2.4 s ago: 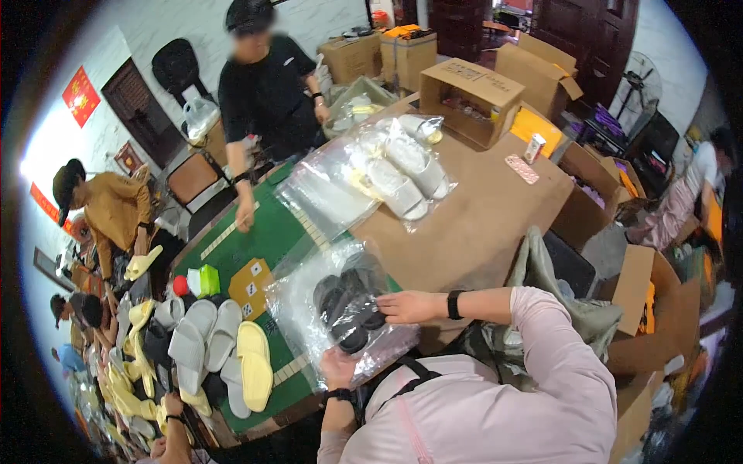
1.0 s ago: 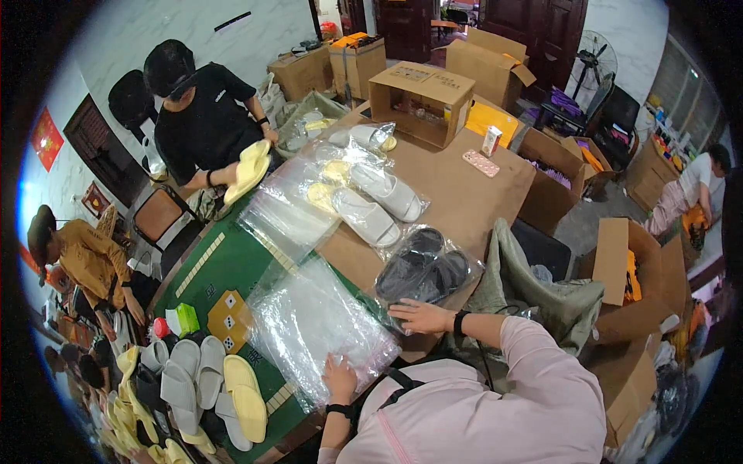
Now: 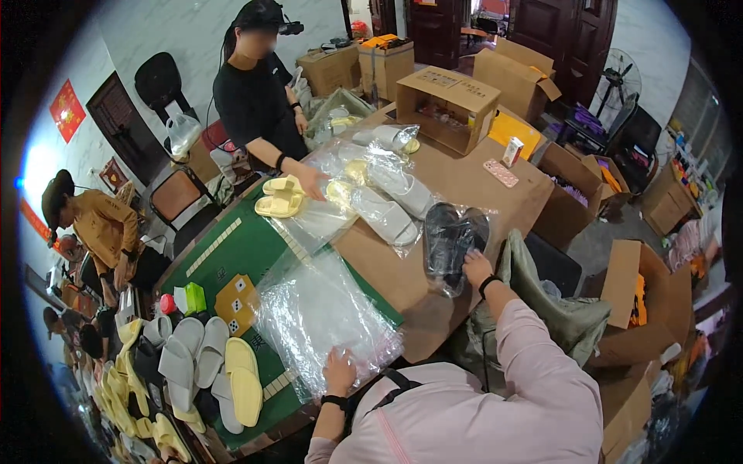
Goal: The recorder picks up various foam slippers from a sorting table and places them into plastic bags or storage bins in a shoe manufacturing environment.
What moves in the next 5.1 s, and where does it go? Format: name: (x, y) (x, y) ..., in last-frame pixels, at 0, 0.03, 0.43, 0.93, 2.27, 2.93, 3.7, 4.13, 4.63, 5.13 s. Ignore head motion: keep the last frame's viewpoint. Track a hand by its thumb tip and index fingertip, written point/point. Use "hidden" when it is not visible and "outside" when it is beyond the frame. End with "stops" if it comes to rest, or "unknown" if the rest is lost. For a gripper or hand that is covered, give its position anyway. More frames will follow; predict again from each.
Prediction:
bagged pair of black slippers: (454, 244) (453, 245) (439, 285) (425, 264) stops
yellow foam slipper: (245, 394) (245, 394) (245, 394) (245, 394) (245, 394) (245, 387) (304, 329) (302, 347) (298, 348) (323, 317)
yellow foam slipper: (240, 356) (240, 356) (240, 356) (240, 356) (240, 356) (240, 360) (282, 310) (318, 329) (335, 328) (355, 297)
left hand: (353, 365)/(348, 350) (353, 365)/(348, 351) (353, 366)/(347, 352) (352, 363)/(347, 350) (291, 377)/(261, 372) (269, 375)/(233, 374) (281, 324)/(277, 308) (277, 345)/(295, 329) (305, 356)/(296, 347) (321, 327)/(322, 321)
right hand: (468, 272)/(467, 267) (470, 275)/(467, 270) (475, 318)/(466, 317) (455, 271)/(452, 265) (363, 357)/(349, 350) (376, 354)/(361, 347) (368, 350)/(355, 339) (364, 361)/(353, 348) (354, 350)/(354, 341) (368, 310)/(372, 301)

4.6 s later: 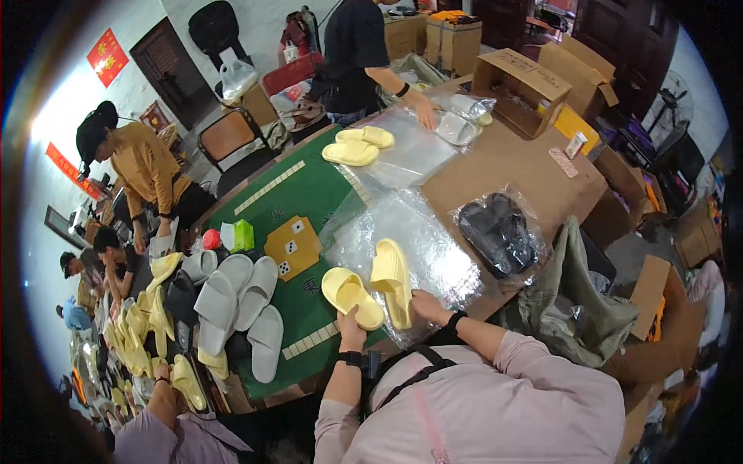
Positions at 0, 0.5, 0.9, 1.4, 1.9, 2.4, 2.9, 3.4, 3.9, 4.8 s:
yellow foam slipper: (352, 298) (386, 268) (408, 277) (396, 279) (401, 275) (409, 277) stops
yellow foam slipper: (392, 282) (422, 252) (445, 250) (431, 251) (433, 253) (440, 261) stops
left hand: (359, 306)/(349, 296) (384, 278)/(384, 272) (399, 316)/(393, 298) (426, 326)/(415, 307) (420, 331)/(417, 311) (412, 330)/(414, 312) (425, 328)/(422, 307) (420, 320)/(422, 308) stops
right hand: (409, 306)/(409, 298) (435, 266)/(438, 259) (411, 285)/(408, 278) (405, 281)/(399, 268) (417, 288)/(414, 275) (399, 457)/(374, 460) outside outside outside outside

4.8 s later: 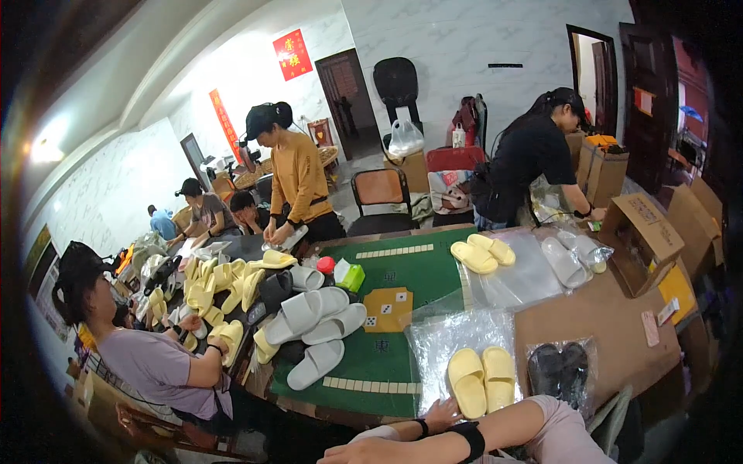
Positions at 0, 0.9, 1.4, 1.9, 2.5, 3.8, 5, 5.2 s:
yellow foam slipper: (468, 382) (468, 382) (464, 381) (466, 377) (483, 413) (499, 437) (512, 435) (500, 445)
yellow foam slipper: (499, 377) (499, 377) (496, 378) (501, 374) (519, 399) (496, 412) (507, 408) (493, 419)
left hand: (452, 423)/(462, 412) (442, 422)/(452, 413) (452, 432)/(459, 410) (453, 428)/(460, 412) (449, 432)/(460, 415) (446, 414)/(450, 405) (445, 391)/(445, 393) (447, 387)/(445, 388)
right hand: outside outside (470, 400)/(468, 396) (472, 386)/(475, 372) (492, 419)/(490, 399) (513, 431)/(514, 434) (528, 427)/(517, 427) (519, 438)/(506, 436)

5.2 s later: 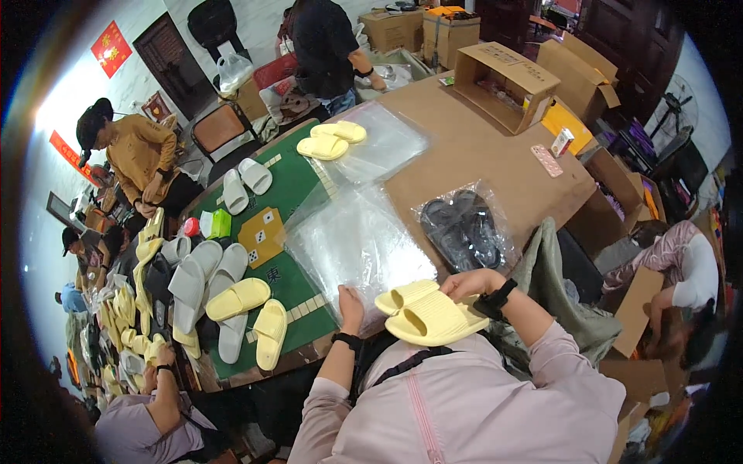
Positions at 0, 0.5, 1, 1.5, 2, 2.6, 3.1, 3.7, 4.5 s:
yellow foam slipper: (434, 321) (413, 315) (407, 295) (393, 286) (386, 257) (456, 214) (473, 193) stops
yellow foam slipper: (409, 297) (400, 292) (425, 258) (426, 261) (426, 244) (493, 210) (503, 205) stops
clear plastic bag: (360, 253) (354, 252) (362, 251) (374, 253) (399, 251) (469, 225) (486, 208) stops
left hand: (353, 285)/(352, 287) (355, 292)/(350, 282) (378, 278)/(377, 266) (401, 286)/(405, 273) (422, 299)/(429, 290) (376, 289)/(367, 274) (354, 287)/(336, 275) (352, 302)/(334, 289) (275, 313)/(250, 306)
right hand: (450, 306)/(435, 309) (421, 304)/(414, 308) (413, 296)/(413, 289) (412, 291)/(410, 281) (405, 278)/(404, 265) (469, 220)/(472, 212) (410, 291)/(404, 282) (368, 300)/(366, 280) (367, 302)/(360, 288)

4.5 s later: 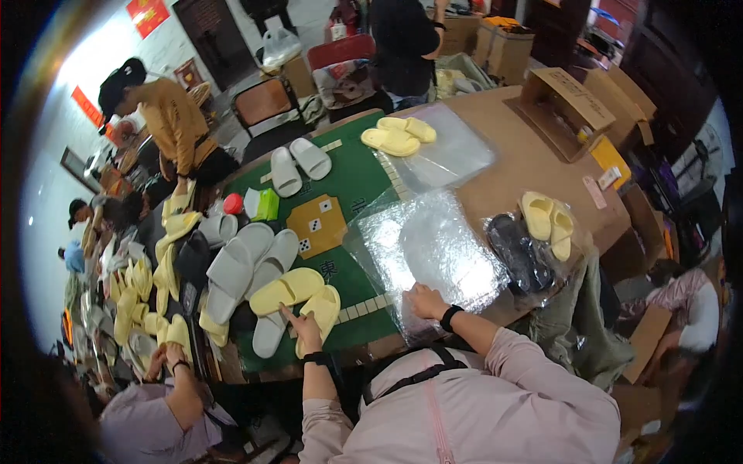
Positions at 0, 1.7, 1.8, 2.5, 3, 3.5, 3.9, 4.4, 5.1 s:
pair of yellow foam slippers: (301, 305) (387, 254) stops
yellow foam slipper: hidden (156, 291) (159, 280) (172, 294) (212, 298) (264, 232) (303, 211) (320, 221) (320, 221)
yellow foam slipper: hidden (159, 242) (159, 242) (149, 253) (165, 248) (178, 224) (239, 217) (225, 251) (225, 251)
black foam slipper: hidden (181, 272) (181, 272) (195, 276) (224, 257) (208, 229) (228, 207) stops
black foam slipper: hidden hidden hidden hidden (202, 242) (254, 190) (263, 199) stops
grey foam slipper: (230, 278) (230, 278) (230, 278) (227, 290) (260, 280) (294, 200) (321, 159) (344, 165) (344, 165)
grey foam slipper: (254, 242) (254, 242) (254, 242) (242, 250) (260, 235) (268, 162) (266, 175) (257, 164) (257, 164)
grey foam slipper: hidden (251, 274) (251, 274) (270, 266) (267, 327) (309, 261) (331, 306) (331, 317) (305, 266)
grey foam slipper: (217, 230) (217, 230) (217, 230) (217, 230) (232, 218) (204, 299) (204, 299) (216, 309) (255, 287)
yellow foam slipper: hidden hidden hidden (189, 324) (189, 324) (189, 324) (189, 324) (189, 324) (229, 312)
yellow foam slipper: hidden hidden hidden hidden hidden (156, 273) (156, 273) (156, 273) (194, 288)
grey foam slipper: hidden hidden hidden hidden hidden hidden (171, 264) (171, 264) (204, 267)
left hand: (312, 314)/(283, 306) (186, 282)/(163, 292) (183, 275)/(156, 282) (183, 300)/(167, 295) (210, 296)/(201, 286) (259, 225)/(246, 216) (294, 236)/(271, 223) (226, 307)/(201, 305) (266, 295)/(239, 287)
right hand: (414, 309)/(406, 294) (309, 291)/(310, 268) (290, 280)/(295, 257) (244, 276)/(271, 267) (276, 254)/(274, 260) (311, 168)/(308, 179) (317, 178)/(330, 166) (347, 327)/(315, 318) (319, 277)/(320, 260)

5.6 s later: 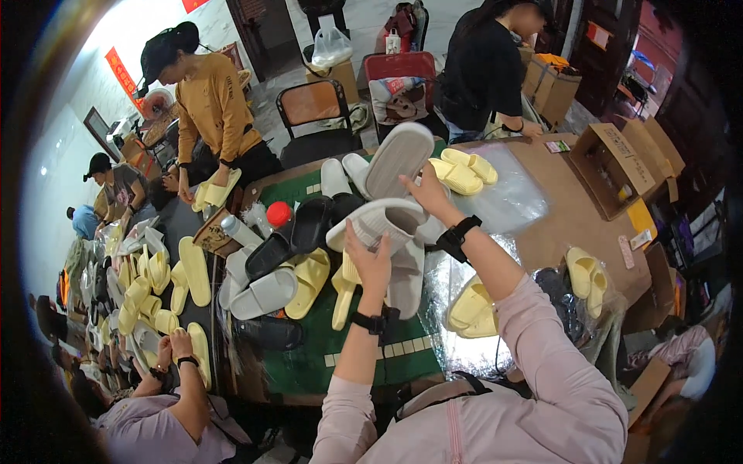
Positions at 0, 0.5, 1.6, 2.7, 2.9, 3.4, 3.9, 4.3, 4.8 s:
yellow foam slipper: (345, 292) (345, 292) (345, 292) (345, 292) (345, 292) (345, 292) (323, 320) (255, 264) (304, 234)
grey foam slipper: (398, 161) (406, 215) (398, 205) (385, 209) stops
grey foam slipper: (376, 225) (383, 254) (348, 271) stops
yellow foam slipper: (354, 267) (356, 273) (334, 307) (337, 306) (338, 304) (338, 301) (313, 282) (295, 225) (339, 223)
grey foam slipper: (405, 278) (421, 291) hidden hidden hidden hidden hidden hidden hidden
left hand: (388, 238)/(351, 222) (373, 274)/(339, 256) (362, 349)/(352, 314) outside outside outside outside outside (405, 335)/(411, 330)
right hand: (404, 180)/(417, 164) (409, 248)/(413, 227) (397, 206)/(405, 205) (378, 330)/(368, 324) (376, 327)/(364, 323) (375, 324)/(368, 317) (355, 320)/(345, 309) (342, 268)/(337, 253) (384, 327)/(380, 314)

